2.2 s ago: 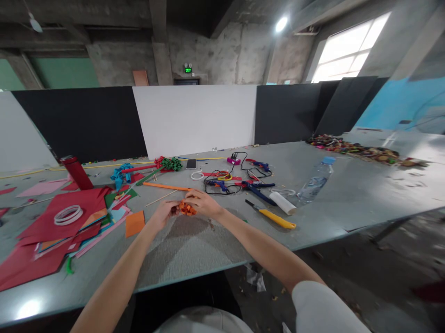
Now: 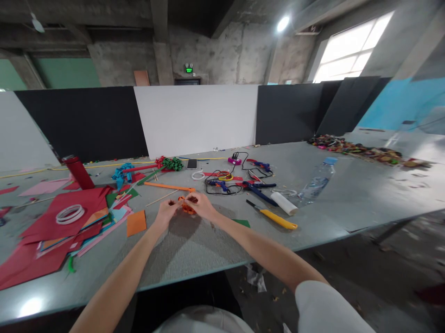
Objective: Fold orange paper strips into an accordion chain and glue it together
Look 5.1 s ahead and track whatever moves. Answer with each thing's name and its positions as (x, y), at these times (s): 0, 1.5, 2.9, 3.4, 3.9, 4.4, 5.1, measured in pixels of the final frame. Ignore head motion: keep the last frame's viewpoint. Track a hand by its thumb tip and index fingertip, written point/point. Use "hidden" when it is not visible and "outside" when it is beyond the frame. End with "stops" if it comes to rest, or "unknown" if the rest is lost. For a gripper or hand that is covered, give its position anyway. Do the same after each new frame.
blue hot glue gun: (220, 185) (220, 185) (220, 185) (220, 185) (216, 180) (206, 174) (198, 181)
left hand: (185, 201)/(178, 206) (185, 203)/(183, 196) (187, 204)/(181, 195) (187, 203)/(184, 197) (186, 202)/(181, 194) (184, 201)/(178, 193) (184, 200)/(175, 190)
right hand: (184, 201)/(185, 203) (187, 199)/(188, 200) (187, 199)/(187, 197) (218, 182)/(224, 180) (218, 182)/(222, 183) (205, 182)/(210, 177) (201, 190)/(203, 183)

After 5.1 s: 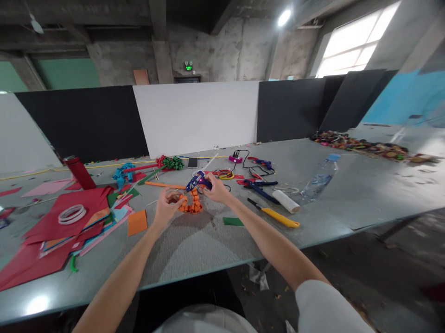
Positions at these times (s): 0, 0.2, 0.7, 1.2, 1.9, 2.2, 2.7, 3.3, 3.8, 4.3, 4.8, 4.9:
blue hot glue gun: (197, 180) (197, 180) (197, 181) (197, 180) (197, 180) (197, 179) (205, 174) (220, 173) (222, 178) (218, 185) (223, 186) (223, 186)
right hand: (201, 189)/(204, 182) (201, 189)/(203, 183) (201, 190)/(203, 183) (201, 188)/(203, 182) (203, 187)/(203, 182) (202, 187)/(203, 181) (206, 181)/(210, 178) (221, 175)/(226, 174) (221, 180)/(227, 178) (215, 184)/(217, 178) (185, 201)/(185, 197) (185, 200)/(185, 197)

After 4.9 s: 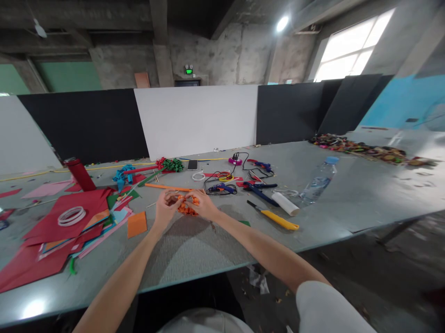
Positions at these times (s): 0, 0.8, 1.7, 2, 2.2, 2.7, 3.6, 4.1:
left hand: (183, 199)/(175, 192) (183, 200)/(179, 196) stops

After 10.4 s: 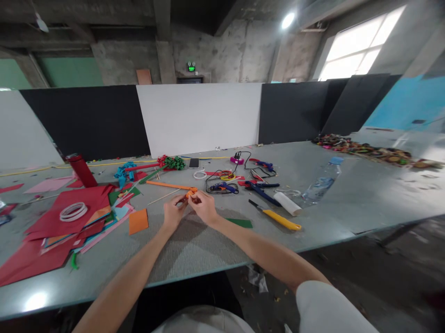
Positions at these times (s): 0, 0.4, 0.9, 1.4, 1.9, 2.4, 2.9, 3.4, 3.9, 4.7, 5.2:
orange folded paper chain: (191, 195) (191, 194) (191, 194) (192, 195) (191, 195) (192, 198) (193, 202) stops
right hand: (190, 196)/(192, 203) (190, 197)/(192, 204) (189, 199)/(191, 206) (191, 196)/(193, 201) (190, 196)/(194, 202) (191, 193)/(194, 200) (190, 191)/(192, 197) (191, 190)/(193, 197) (190, 191)/(192, 197) (192, 191)/(191, 189) (189, 196)/(186, 192)

